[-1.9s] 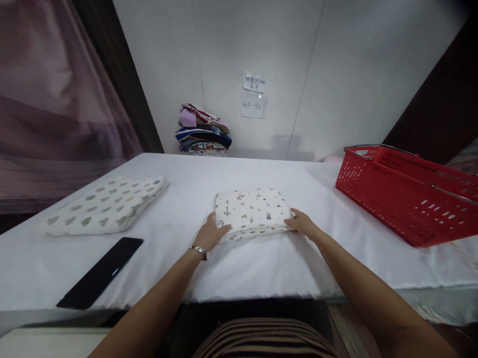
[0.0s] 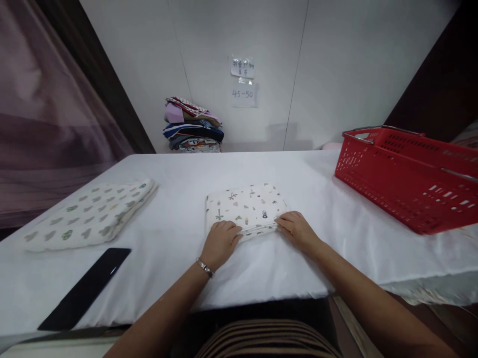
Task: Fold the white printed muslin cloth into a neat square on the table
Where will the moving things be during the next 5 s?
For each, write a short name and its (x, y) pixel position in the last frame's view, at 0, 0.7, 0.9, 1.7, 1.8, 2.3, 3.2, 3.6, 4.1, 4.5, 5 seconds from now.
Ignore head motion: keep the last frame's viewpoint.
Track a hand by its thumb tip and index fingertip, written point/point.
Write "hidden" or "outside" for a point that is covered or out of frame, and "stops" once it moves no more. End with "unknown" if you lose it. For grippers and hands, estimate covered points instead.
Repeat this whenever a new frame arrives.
white printed muslin cloth: (247, 210) (245, 208) (245, 211) (244, 213) (244, 213) (243, 214) (237, 202) (237, 205) (242, 198) (246, 203) (247, 205)
left hand: (241, 234)/(243, 232) (249, 234)/(249, 223) (252, 249)/(253, 224) (243, 220)/(238, 204) (239, 217)/(233, 203) (228, 213)/(223, 202) (216, 181)/(211, 176) (225, 200)/(222, 188) (216, 206)/(226, 200) (218, 212)/(231, 206) (224, 231)/(230, 227)
right hand: (280, 227)/(273, 223) (280, 227)/(274, 226) (279, 226)/(273, 225) (254, 202)/(257, 192) (254, 202)/(257, 191) (263, 199)/(266, 188) (264, 221)/(274, 204) (265, 190)/(266, 182) (268, 200)/(273, 198) (278, 206)/(282, 214) (280, 210)/(278, 208)

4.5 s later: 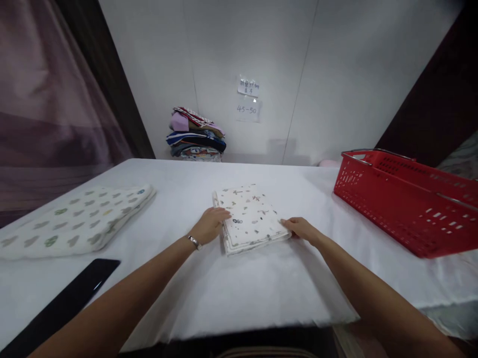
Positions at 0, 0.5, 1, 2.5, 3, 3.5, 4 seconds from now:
left hand: (220, 224)/(233, 218) (226, 245)/(231, 241) (228, 255)/(224, 254) (228, 256)/(226, 258) (222, 252)/(223, 257) (225, 253)/(222, 261) (227, 254)/(226, 259)
right hand: (281, 221)/(284, 230) (284, 226)/(281, 223) (238, 248)/(236, 248) (235, 249)/(231, 252) (235, 249)/(234, 251) (234, 251)/(231, 250) (234, 250)/(230, 249)

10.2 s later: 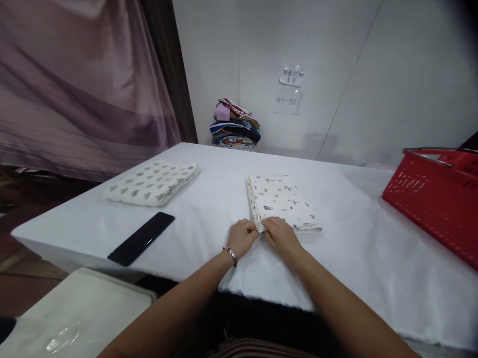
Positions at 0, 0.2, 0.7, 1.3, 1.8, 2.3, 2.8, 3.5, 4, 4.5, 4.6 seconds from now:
left hand: (254, 232)/(255, 236) (256, 226)/(256, 236) (259, 224)/(256, 234) (261, 229)/(266, 226) (262, 229)/(264, 224) (262, 229)/(264, 225) (262, 230)/(266, 227) (263, 233)/(270, 228) (264, 234)/(269, 230) (248, 191)/(249, 190) (249, 190)/(250, 187)
right hand: (269, 230)/(260, 224) (268, 230)/(260, 224) (276, 232)/(268, 226) (319, 228)/(313, 215) (320, 226)/(313, 216) (322, 227)/(312, 219) (321, 226)/(313, 216) (322, 224)/(314, 208) (284, 220)/(283, 208) (262, 197)/(263, 188) (254, 201)/(255, 191)

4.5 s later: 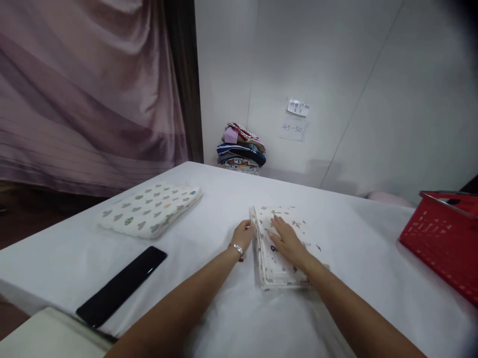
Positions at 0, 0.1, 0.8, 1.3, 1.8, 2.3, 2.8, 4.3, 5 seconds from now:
white printed muslin cloth: (288, 246) (289, 245) (291, 246) (289, 243) (290, 245) (288, 244) (316, 251) stops
left hand: (253, 226)/(254, 223) (254, 223)/(254, 219) (257, 211)/(255, 211) (265, 211)/(263, 204) (264, 213)/(261, 205) (265, 234)/(258, 221) (289, 242)/(278, 225) (292, 288)/(283, 281) (285, 289)/(281, 282)
right hand: (269, 237)/(270, 223) (260, 240)/(261, 226) (252, 255)/(252, 237) (247, 275)/(242, 254) (268, 258)/(263, 246) (310, 243)/(316, 236) (341, 258)/(346, 251) (295, 285)/(292, 284) (296, 286)/(290, 283)

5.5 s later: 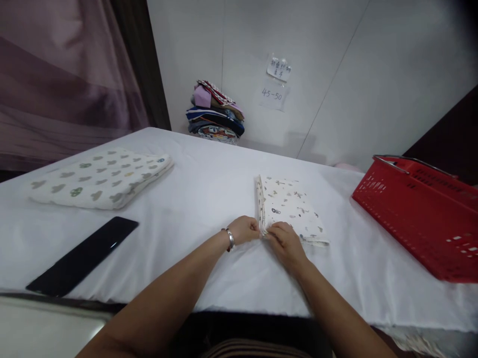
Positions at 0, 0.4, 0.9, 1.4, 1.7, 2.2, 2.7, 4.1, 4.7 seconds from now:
white printed muslin cloth: (289, 209) (289, 209) (289, 209) (289, 210) (288, 210) (290, 210) (289, 210) (274, 201) (274, 199)
left hand: (261, 237)/(258, 236) (262, 237)/(258, 236) (260, 236)/(258, 236) (261, 235)/(259, 236) (259, 226)/(257, 228) (260, 199)/(256, 196) (265, 186)/(260, 175) (263, 216)/(264, 214) (264, 214)/(262, 216)
right hand: (269, 235)/(265, 233) (271, 232)/(268, 234) (267, 237)/(265, 234) (267, 237)/(264, 231) (271, 236)/(267, 229) (269, 238)/(262, 232) (271, 238)/(257, 226) (286, 219)/(281, 219) (288, 219)/(282, 218)

